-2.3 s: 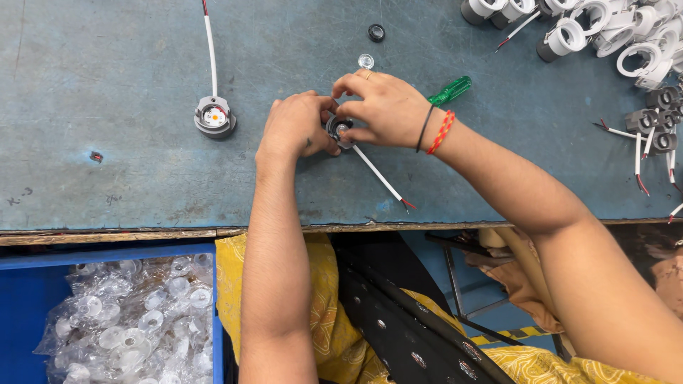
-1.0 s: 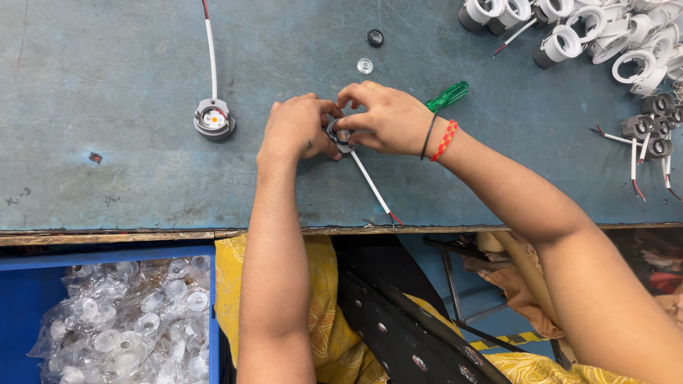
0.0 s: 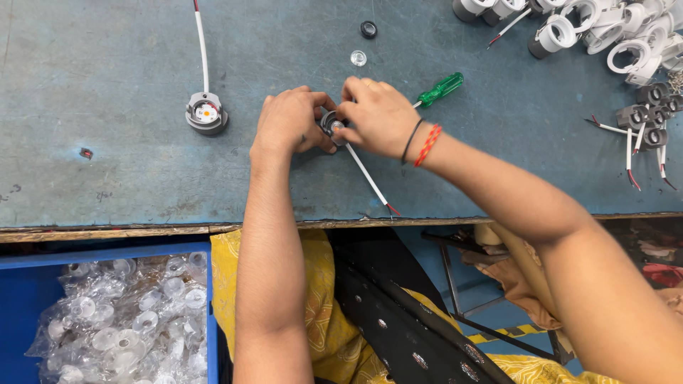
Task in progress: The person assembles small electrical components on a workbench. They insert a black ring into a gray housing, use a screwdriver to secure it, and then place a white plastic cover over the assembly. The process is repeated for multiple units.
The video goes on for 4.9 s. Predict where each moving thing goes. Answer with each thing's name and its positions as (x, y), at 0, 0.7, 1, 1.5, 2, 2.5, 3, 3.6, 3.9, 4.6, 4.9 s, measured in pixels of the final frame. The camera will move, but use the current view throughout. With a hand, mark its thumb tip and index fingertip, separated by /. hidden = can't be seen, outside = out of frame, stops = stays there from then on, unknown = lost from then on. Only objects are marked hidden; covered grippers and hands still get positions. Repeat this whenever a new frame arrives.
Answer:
gray LED housing with white cable: (334, 128) (336, 127) (332, 127) (328, 123) (322, 120) (324, 120) (318, 106) (311, 94) (299, 87) (308, 94) (306, 91)
black plastic ring: (336, 127) (339, 127) (335, 127) (332, 124) (325, 122) (327, 122) (321, 105) (312, 93) (299, 86) (308, 94) (307, 91)
green-handled screwdriver: (419, 102) (419, 102) (419, 102) (419, 102) (419, 102) (419, 102) (419, 102) (387, 119) (385, 133) (363, 154) (361, 152)
left hand: (330, 157)/(330, 111) (332, 158)/(335, 105) (332, 159)/(330, 110) (330, 153)/(328, 108) (326, 147)/(323, 107) (329, 148)/(321, 108) (324, 128)/(323, 82) (306, 105)/(293, 55) (287, 54)/(289, 39) (289, 60)/(311, 70) (286, 56)/(308, 65)
right hand: (337, 139)/(342, 118) (349, 139)/(336, 122) (339, 137)/(339, 119) (334, 130)/(330, 117) (329, 129)/(332, 118) (325, 130)/(332, 119) (397, 106)/(392, 80) (378, 133)/(372, 110) (377, 148)/(369, 138) (353, 168)/(350, 155) (350, 166)/(349, 152)

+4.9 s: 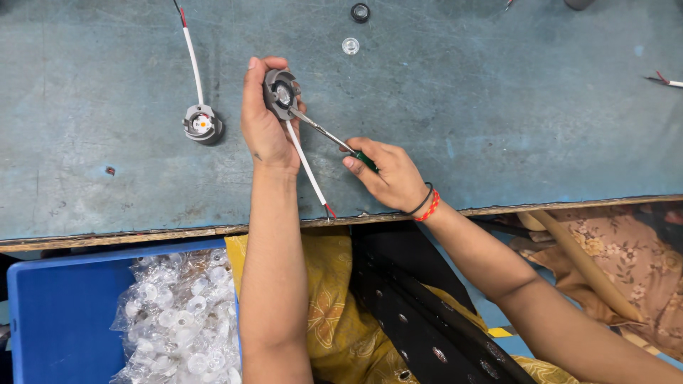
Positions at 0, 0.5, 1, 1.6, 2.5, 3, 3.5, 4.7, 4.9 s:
gray LED housing with white cable: (282, 94) (278, 90) (277, 92) (271, 86) (272, 86) (275, 81) (292, 76) (289, 67) (285, 64)
black plastic ring: (283, 94) (277, 89) (276, 90) (274, 86) (272, 85) (278, 81) hidden hidden (288, 59)
green-handled screwdriver: (351, 149) (346, 148) (345, 148) (344, 148) (346, 145) (344, 145) (340, 134) (331, 136) (341, 127)
left hand: (252, 63)/(280, 66) (247, 62)/(273, 64) (244, 66)/(272, 66) (234, 62)/(263, 59) (235, 60)/(264, 58) (243, 58)/(268, 56) (262, 46)/(285, 56) (271, 46)/(291, 49) (241, 41)/(280, 38)
right hand: (346, 163)/(347, 146) (339, 158)/(341, 139) (338, 159)/(341, 138) (336, 158)/(339, 138) (341, 155)/(341, 136) (338, 154)/(339, 134) (334, 141)/(324, 122) (329, 150)/(318, 131) (341, 141)/(330, 124)

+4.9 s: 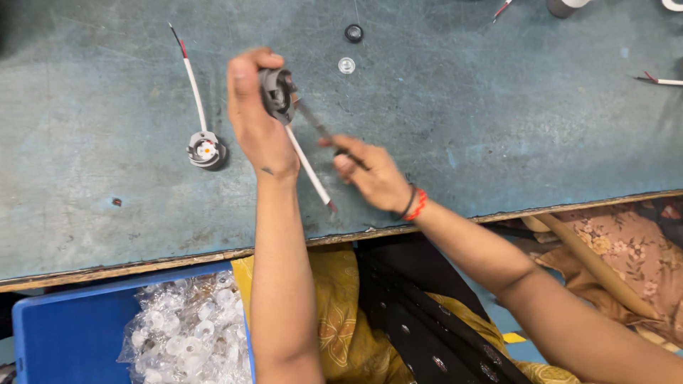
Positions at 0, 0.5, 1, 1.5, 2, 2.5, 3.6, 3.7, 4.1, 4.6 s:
gray LED housing with white cable: (279, 94) (293, 109) (309, 121) (310, 111) (313, 107) (435, 79) (518, 61) stops
gray LED housing with white cable: (206, 150) (206, 150) (206, 150) (206, 150) (206, 150) (206, 150) (206, 150) (206, 150) (224, 143) (247, 134)
black plastic ring: (281, 94) (295, 108) (311, 119) hidden hidden hidden (520, 59) stops
green-handled screwdriver: (336, 146) (411, 112) stops
left hand: (236, 73)/(273, 67) (261, 81)/(293, 89) (285, 89)/(312, 100) (284, 88)/(310, 99) (296, 84)/(307, 88) (321, 96)/(322, 82) (268, 92)/(261, 80) (266, 91)/(259, 79) (218, 111)/(182, 94) (234, 90)/(220, 79)
right hand: (337, 159)/(325, 142) (384, 114)/(388, 99) (320, 135)/(316, 110) (319, 130)/(316, 110) (322, 117)/(316, 97) (415, 104)/(429, 57) (509, 236)/(466, 246) (509, 247)/(459, 262) (338, 124)/(314, 130) (325, 131)/(307, 136)

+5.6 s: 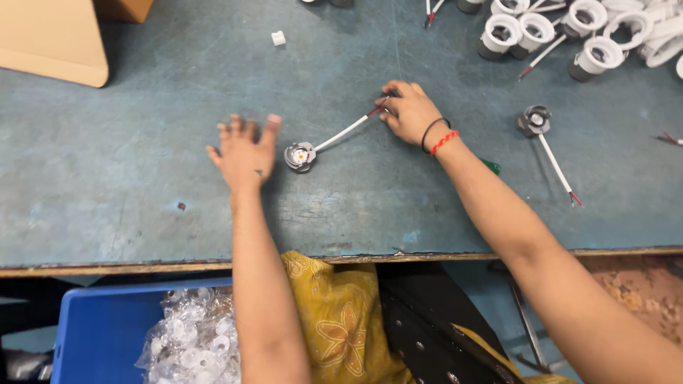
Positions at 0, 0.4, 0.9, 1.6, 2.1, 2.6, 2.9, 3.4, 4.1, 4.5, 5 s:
gray LED housing with white cable: (300, 157) (337, 162) (358, 153) (360, 159) (359, 159) (359, 158) (359, 158) (361, 158) (355, 158) (354, 158) (351, 162)
black plastic ring: (392, 109) (393, 118) (388, 116) (388, 116) (388, 116) (388, 116) (388, 116) (388, 116) (382, 120) (393, 124) (392, 165)
clear round lens: (387, 105) (395, 115) (404, 129) (369, 149) (360, 156) (359, 156) (358, 155) (360, 156) (355, 157) stops
left hand: (281, 122)/(254, 122) (329, 173)/(344, 138) (362, 177)/(352, 132) (360, 183)/(351, 139) (352, 183)/(344, 140) (352, 183)/(344, 140) (352, 182)/(345, 140) (354, 181)/(345, 139) (354, 179)/(357, 140) (355, 182)/(355, 143) (352, 186)/(350, 147)
right hand: (381, 118)/(376, 105) (393, 128)/(392, 110) (402, 136)/(407, 119) (372, 154)/(366, 144) (372, 167)/(365, 160) (372, 158)/(361, 150) (373, 157)/(363, 148) (375, 156)/(363, 151) (377, 129)/(383, 110) (389, 128)/(390, 117) (393, 169)/(388, 161)

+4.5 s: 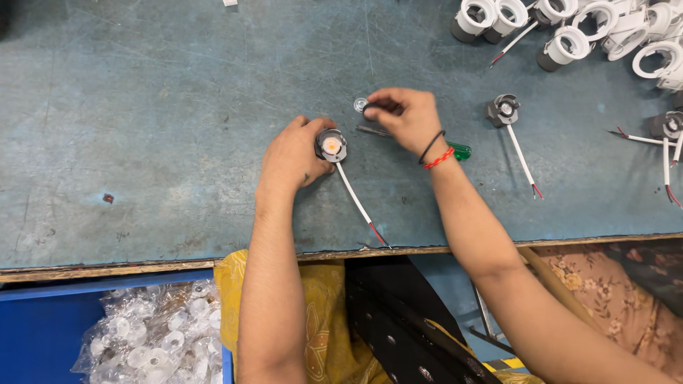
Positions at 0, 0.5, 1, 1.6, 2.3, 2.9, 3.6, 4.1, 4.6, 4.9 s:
gray LED housing with white cable: (331, 146) (328, 150) (309, 138) (316, 143) (331, 149) stops
black plastic ring: (374, 109) (371, 155) (371, 161) (371, 155) (370, 149) (343, 145) (364, 132) (362, 134) (347, 136) (331, 147)
clear round lens: (331, 145) (328, 149) (309, 137) (316, 142) (331, 149) stops
left hand: (330, 173)/(332, 129) (327, 178)/(326, 133) (310, 163)/(300, 121) (315, 167)/(306, 126) (331, 176)/(324, 132) (325, 178)/(323, 132) (17, 82)/outside outside (300, 172)/(281, 117) (325, 179)/(302, 121)
right hand: (370, 113)/(371, 100) (372, 160)/(367, 150) (373, 176)/(368, 153) (369, 166)/(370, 147) (368, 162)/(367, 141) (347, 160)/(341, 136) (360, 143)/(365, 124) (358, 145)/(364, 125) (347, 152)/(347, 127) (336, 161)/(331, 143)

